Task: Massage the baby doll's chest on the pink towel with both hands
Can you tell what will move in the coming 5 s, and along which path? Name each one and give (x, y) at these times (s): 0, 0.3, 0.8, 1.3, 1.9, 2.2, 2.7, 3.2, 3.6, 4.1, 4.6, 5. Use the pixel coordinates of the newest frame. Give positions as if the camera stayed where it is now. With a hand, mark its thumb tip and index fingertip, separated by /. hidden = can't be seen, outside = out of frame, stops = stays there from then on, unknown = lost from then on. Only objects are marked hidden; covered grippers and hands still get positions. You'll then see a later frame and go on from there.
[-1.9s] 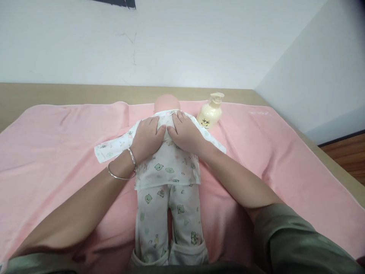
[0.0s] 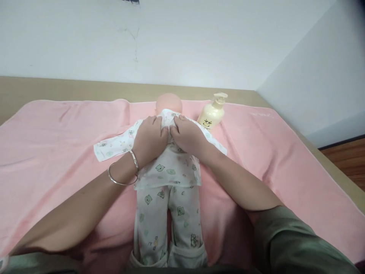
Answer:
left hand: (164, 128)/(165, 131) (164, 131)/(166, 137) (160, 123)/(161, 131) (159, 128)/(159, 131) (160, 125)/(163, 123) (163, 132)/(166, 138) (159, 123)/(162, 130) (160, 127)/(162, 133) (160, 125)/(162, 129) (161, 124)/(162, 119) stops
right hand: (173, 125)/(173, 122) (172, 127)/(175, 116) (170, 132)/(168, 126) (169, 133)/(172, 118) (172, 124)/(176, 114) (171, 127)/(175, 115) (167, 136)/(168, 121) (171, 130)/(173, 117) (169, 134)/(168, 124) (172, 125)/(169, 116) (170, 129)/(170, 113) (171, 129)/(167, 113)

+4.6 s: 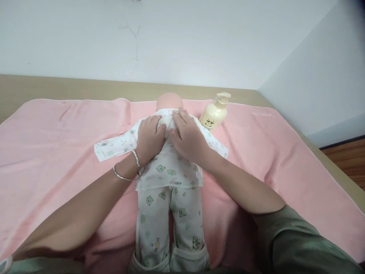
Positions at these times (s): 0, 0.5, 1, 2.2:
left hand: (162, 125)/(165, 120) (162, 125)/(164, 120) (163, 125)/(167, 124) (202, 71)/(223, 83)
right hand: (172, 129)/(171, 113) (173, 130)/(169, 113) (175, 127)/(169, 110) (212, 87)/(212, 83)

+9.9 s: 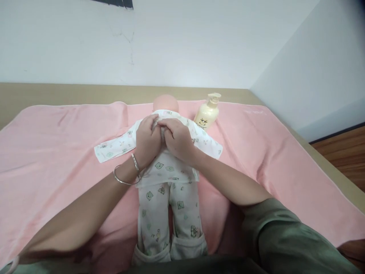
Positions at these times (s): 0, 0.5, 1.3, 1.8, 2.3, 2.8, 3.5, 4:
left hand: (157, 125)/(160, 115) (159, 126)/(159, 119) (157, 127)/(162, 123) (157, 127)/(161, 122) (158, 127)/(161, 121) (162, 128)/(161, 119) (158, 125)/(159, 131) (159, 127)/(164, 130)
right hand: (166, 128)/(153, 127) (167, 132)/(170, 118) (163, 139)/(158, 126) (162, 144)/(160, 126) (163, 141)/(164, 124) (170, 128)/(166, 117) (163, 141)/(164, 126) (166, 136)/(169, 119)

